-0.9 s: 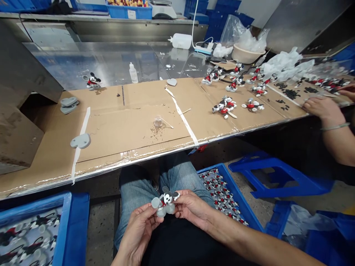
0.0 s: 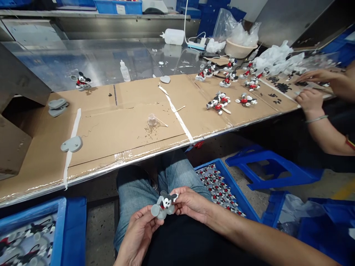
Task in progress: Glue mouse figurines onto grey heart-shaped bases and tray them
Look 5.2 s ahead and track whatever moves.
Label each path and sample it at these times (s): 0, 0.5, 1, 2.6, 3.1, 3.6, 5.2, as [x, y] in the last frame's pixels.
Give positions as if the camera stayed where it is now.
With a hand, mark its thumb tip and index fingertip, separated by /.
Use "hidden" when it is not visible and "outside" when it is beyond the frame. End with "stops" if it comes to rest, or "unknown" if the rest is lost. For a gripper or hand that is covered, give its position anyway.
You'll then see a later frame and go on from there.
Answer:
black, red and white mouse figurine: [165, 205] [172, 214] [173, 216] [180, 238] [168, 214] [164, 209] [164, 214]
grey heart-shaped base: [166, 212] [166, 203] [166, 208] [170, 217] [169, 221] [167, 218] [163, 197]
left hand: [160, 207]/[159, 211] [163, 208]/[165, 216] [168, 216]/[168, 221] unknown
right hand: [169, 202]/[171, 201] [171, 206]/[172, 205] [177, 229]/[169, 193] [178, 224]/[174, 222] [172, 209]/[173, 213] [169, 205]/[174, 210] [170, 205]/[169, 205]

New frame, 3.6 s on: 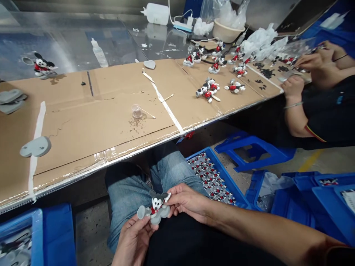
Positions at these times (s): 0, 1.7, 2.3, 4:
black, red and white mouse figurine: [156, 207] [155, 214] [153, 196] outside
grey heart-shaped base: [160, 215] [154, 196] [156, 209] [108, 242]
right hand: [161, 203]/[167, 206] [161, 204]/[161, 203] [158, 194]/[157, 202] [121, 250]/[117, 237]

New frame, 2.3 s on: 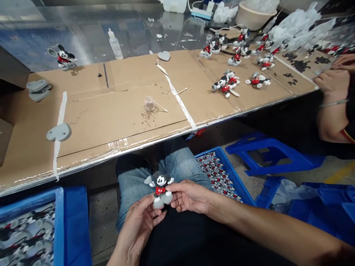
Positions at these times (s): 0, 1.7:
black, red and white mouse figurine: [160, 188] [125, 253]
grey heart-shaped base: [163, 200] [119, 223]
right hand: [165, 187]/[164, 195] [131, 233]/[127, 221]

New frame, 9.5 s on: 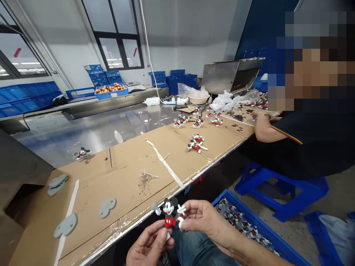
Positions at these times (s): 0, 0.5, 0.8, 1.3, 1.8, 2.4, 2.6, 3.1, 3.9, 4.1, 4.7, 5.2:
black, red and white mouse figurine: [170, 216] [171, 219] [172, 222] [164, 214] [101, 223] [103, 226] [103, 227] [103, 227] [101, 228] [100, 227] [100, 228] [110, 244]
right hand: [179, 228]/[179, 217] [183, 230]/[180, 220] [182, 234]/[177, 225] [176, 224]/[171, 217] [109, 229]/[109, 222] [111, 224]/[111, 229] [110, 224]/[112, 227] [108, 224]/[113, 227] [107, 226]/[108, 225] [109, 225]/[107, 224] [109, 226]/[107, 224] [121, 256]/[123, 247]

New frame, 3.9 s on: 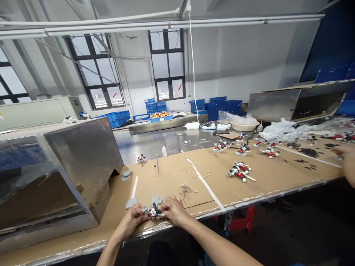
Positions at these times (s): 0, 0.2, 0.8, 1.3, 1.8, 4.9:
black, red and white mouse figurine: [153, 214] [152, 213] [153, 213] [164, 222] [171, 230] hidden
left hand: [150, 214]/[148, 222] [150, 214]/[146, 223] [150, 213]/[147, 222] [157, 235]/[155, 229] [167, 238]/[162, 229] unknown
right hand: [157, 215]/[157, 215] [158, 215]/[157, 214] [158, 215]/[157, 213] [174, 230]/[173, 228] [183, 233]/[179, 231] [202, 211]/[201, 220]

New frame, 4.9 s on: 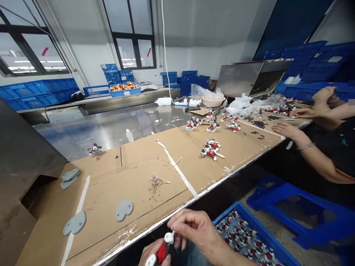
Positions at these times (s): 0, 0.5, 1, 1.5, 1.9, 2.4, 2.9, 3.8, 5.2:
thin wooden glue applicator stick: [164, 180] [161, 178] [160, 172] [159, 174] [158, 176] [153, 205] [153, 209] [158, 175] [157, 176]
right hand: [173, 220]/[172, 229] [164, 180]/[165, 182] [164, 172]/[164, 172] [163, 172]/[165, 175] [163, 173]/[164, 177] [159, 199]/[158, 204] [158, 203]/[159, 210] [164, 172]/[165, 176] [163, 173]/[164, 177]

